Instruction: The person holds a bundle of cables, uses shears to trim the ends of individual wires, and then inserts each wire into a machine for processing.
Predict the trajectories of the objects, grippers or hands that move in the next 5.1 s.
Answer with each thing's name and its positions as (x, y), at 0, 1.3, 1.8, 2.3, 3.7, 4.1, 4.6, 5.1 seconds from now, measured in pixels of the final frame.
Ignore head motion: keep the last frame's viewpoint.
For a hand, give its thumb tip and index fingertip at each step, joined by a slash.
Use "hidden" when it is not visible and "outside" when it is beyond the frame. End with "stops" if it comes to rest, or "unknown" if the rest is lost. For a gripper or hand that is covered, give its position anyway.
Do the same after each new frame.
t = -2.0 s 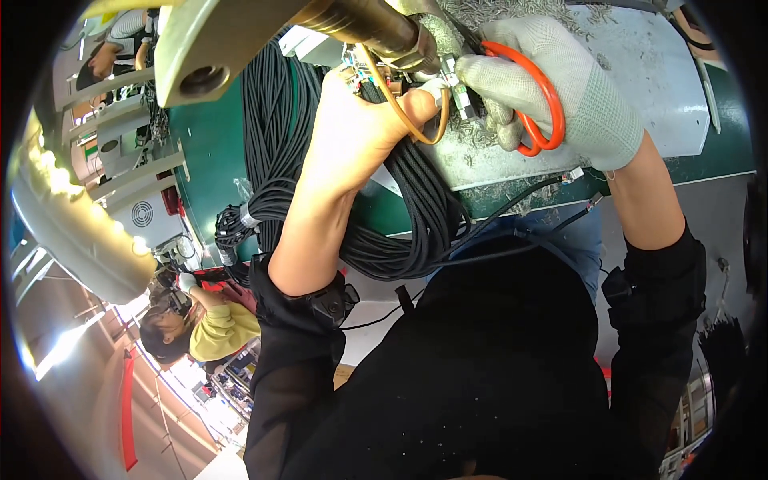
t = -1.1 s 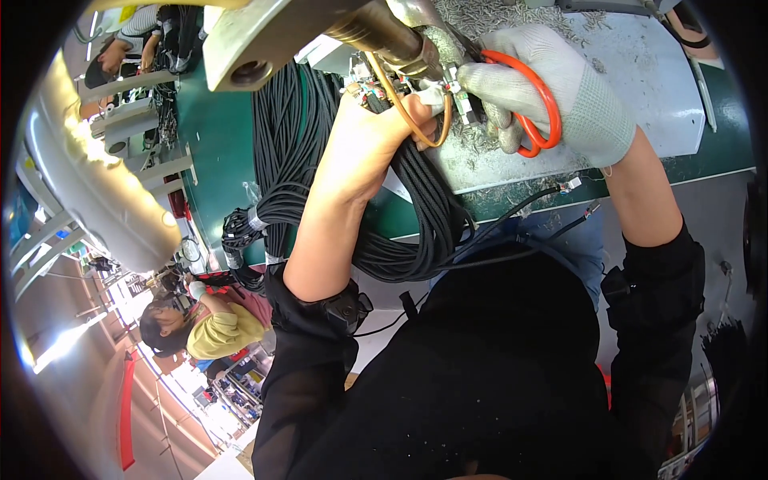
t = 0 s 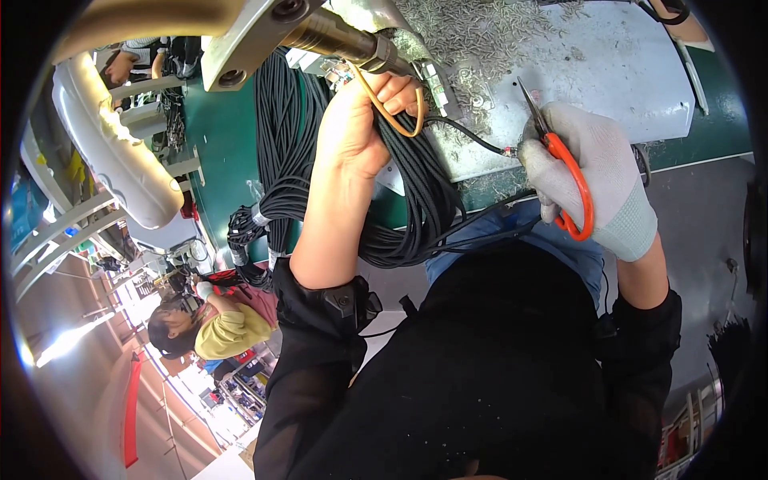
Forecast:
orange-handled shears: (557, 150) (567, 298) (576, 292) (560, 261) (531, 272) (550, 279) (563, 264) (576, 239)
bundle of black cables: (414, 166) (411, 226) (414, 237) (455, 239) (426, 256) (424, 244) (448, 264) (424, 244)
left hand: (384, 57)/(371, 88) (464, 237)/(481, 224) (477, 257)/(486, 247) (484, 253)/(490, 221) (489, 234)/(471, 205) (480, 236)/(463, 206) (487, 251)/(460, 225) (485, 239)/(451, 226)
right hand: (531, 148)/(539, 160) (535, 298)/(547, 298) (544, 303)/(550, 308) (531, 232)/(547, 212) (510, 259)/(519, 244) (517, 279)/(532, 263) (524, 269)/(526, 270) (514, 238)/(543, 213)

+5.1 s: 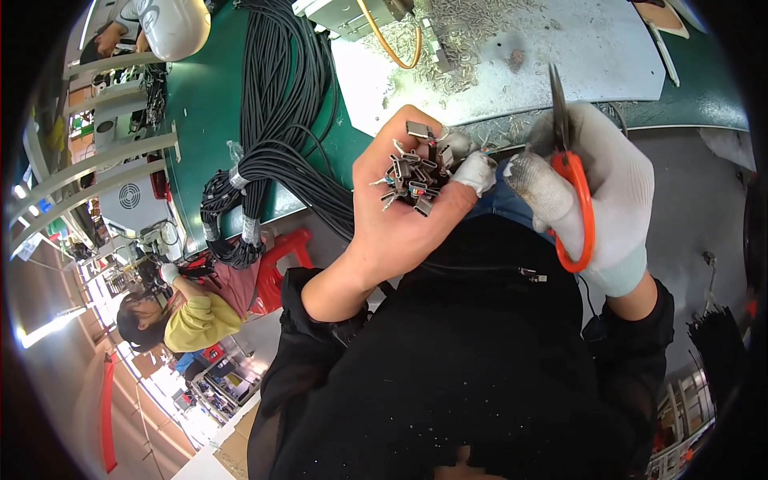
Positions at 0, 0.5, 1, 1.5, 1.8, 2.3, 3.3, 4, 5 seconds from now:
orange-handled shears: (568, 166) (532, 164) (548, 184) (519, 193) (530, 195) (536, 199) (520, 177) (489, 26) (488, 28)
bundle of black cables: (418, 174) (391, 174) (423, 171) (435, 181) (406, 161) (424, 177) (398, 174) (397, 109) (399, 116)
left hand: (478, 171)/(446, 153) (461, 186)/(438, 154) (489, 182)/(468, 157) (489, 166)/(466, 150) (476, 159)/(459, 140) (485, 163)/(465, 138) (422, 126)/(426, 114) (418, 42)/(405, 39) (423, 48)/(408, 40)
right hand: (509, 163)/(533, 147) (504, 144)/(526, 127) (519, 171)/(524, 156) (521, 174)/(517, 141) (491, 204)/(498, 198) (508, 186)/(521, 179) (487, 152)/(493, 154) (436, 21)/(465, 48) (443, 37)/(440, 38)

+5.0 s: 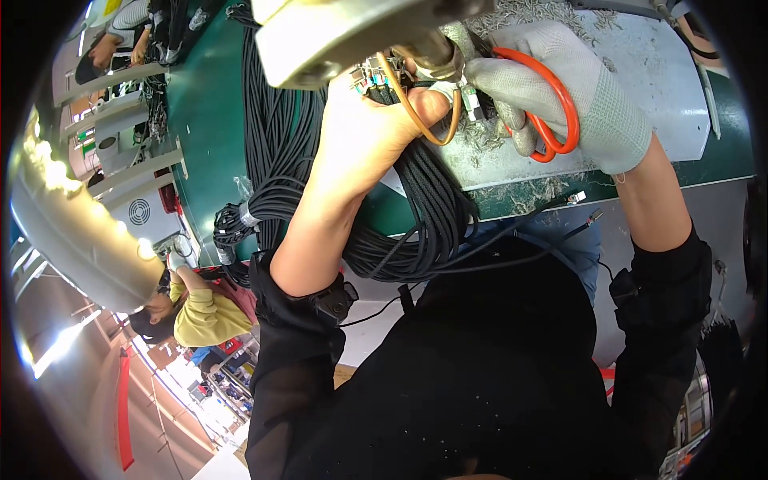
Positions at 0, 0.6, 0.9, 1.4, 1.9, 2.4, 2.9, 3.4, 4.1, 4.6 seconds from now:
orange-handled shears: (533, 77) (546, 108) (541, 72) (555, 55) (522, 71) (530, 69) (525, 71) (553, 168) (521, 275) (571, 278)
bundle of black cables: (422, 178) (410, 202) (406, 202) (411, 199) (414, 176) (422, 179) (419, 179) (409, 220) (387, 261) (442, 268)
left hand: (452, 98)/(431, 75) (443, 186)/(447, 170) (441, 196)/(447, 179) (423, 121)/(419, 112) (436, 91)/(417, 83) (446, 94)/(428, 67) (436, 94)/(430, 69) (421, 170)/(435, 156) (382, 226)/(374, 197) (482, 261)/(490, 230)
right hand: (478, 88)/(473, 82) (519, 109)/(543, 98) (512, 100)/(546, 83) (498, 70)/(542, 91) (465, 65)/(480, 85) (465, 89)/(460, 69) (465, 71)/(482, 90) (517, 167)/(526, 177) (504, 265)/(515, 223) (541, 273)/(554, 251)

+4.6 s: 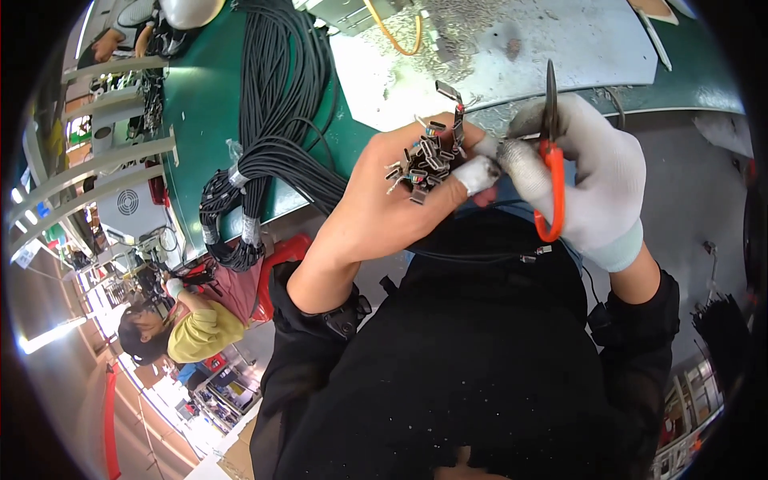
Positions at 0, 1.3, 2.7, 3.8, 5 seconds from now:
orange-handled shears: (552, 154) (545, 207) (481, 17) (484, 14) (491, 13)
bundle of black cables: (426, 168) (451, 205) (403, 114) (401, 111) (407, 109)
left hand: (465, 166)/(468, 136) (498, 170)/(489, 144) (414, 34)/(409, 37) (420, 34)/(409, 39) (433, 30)/(419, 34)
right hand: (520, 144)/(530, 137) (515, 196)/(522, 177) (441, 12)/(467, 38) (439, 9)/(467, 42) (453, 20)/(446, 31)

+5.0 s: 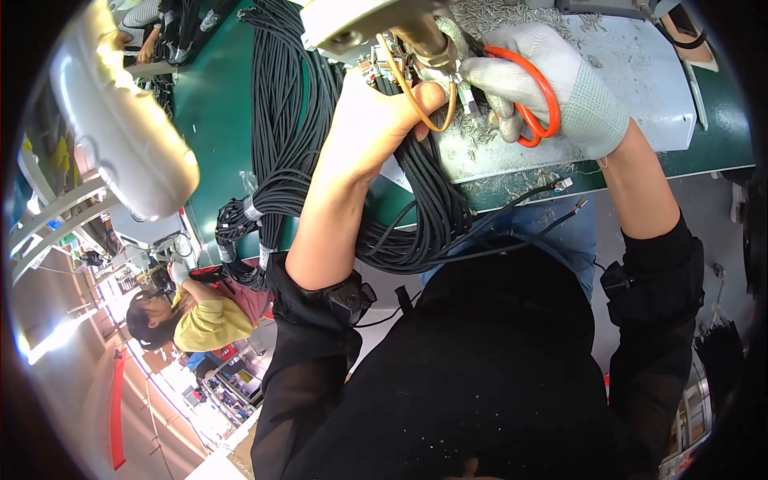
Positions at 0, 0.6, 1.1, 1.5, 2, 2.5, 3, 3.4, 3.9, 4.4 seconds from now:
orange-handled shears: (521, 70) (509, 72) (516, 71) (512, 72) (507, 79) (520, 124) (524, 106) (553, 124) (590, 219) (562, 243)
bundle of black cables: (422, 174) (422, 179) (422, 173) (418, 170) (416, 174) (414, 199) (416, 191) (410, 201) (439, 218) (432, 250)
left hand: (454, 88)/(438, 81) (435, 88)/(426, 83) (445, 89)/(436, 89) (442, 89)/(432, 85) (425, 92)/(425, 93) (424, 128)/(430, 123) (431, 132)/(436, 123) (424, 150)/(428, 147) (471, 225)/(483, 207) (487, 245)/(480, 221)
right hand: (477, 80)/(468, 84) (463, 73)/(489, 93) (466, 73)/(487, 95) (465, 78)/(479, 99) (464, 81)/(486, 105) (497, 121)/(531, 111) (497, 108)/(531, 96) (524, 134)/(559, 130) (550, 207)/(574, 191) (510, 251)/(529, 245)

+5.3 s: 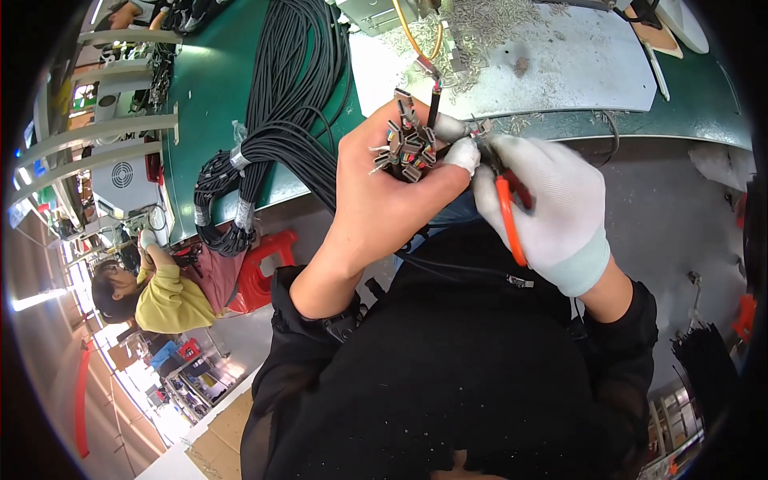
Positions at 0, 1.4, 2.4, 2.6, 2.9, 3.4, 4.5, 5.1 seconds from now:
orange-handled shears: (504, 194) (483, 31) (493, 34) (492, 34) (511, 57) (511, 108) (487, 168) (506, 182)
bundle of black cables: (408, 150) (404, 107) (406, 116) (404, 110) (387, 114) (390, 141) (380, 125) (396, 174)
left hand: (468, 155)/(450, 130) (434, 42)/(416, 46) (437, 52)/(425, 43) (418, 45)/(418, 46) (383, 53)/(386, 58) (444, 154)/(449, 126) (437, 132)/(432, 112) (446, 157)/(437, 117)
right hand: (489, 172)/(495, 154) (441, 21)/(461, 47) (444, 26)/(456, 46) (443, 24)/(459, 47) (483, 46)/(497, 70) (474, 111)/(479, 125) (484, 148)/(490, 129) (467, 175)/(477, 173)

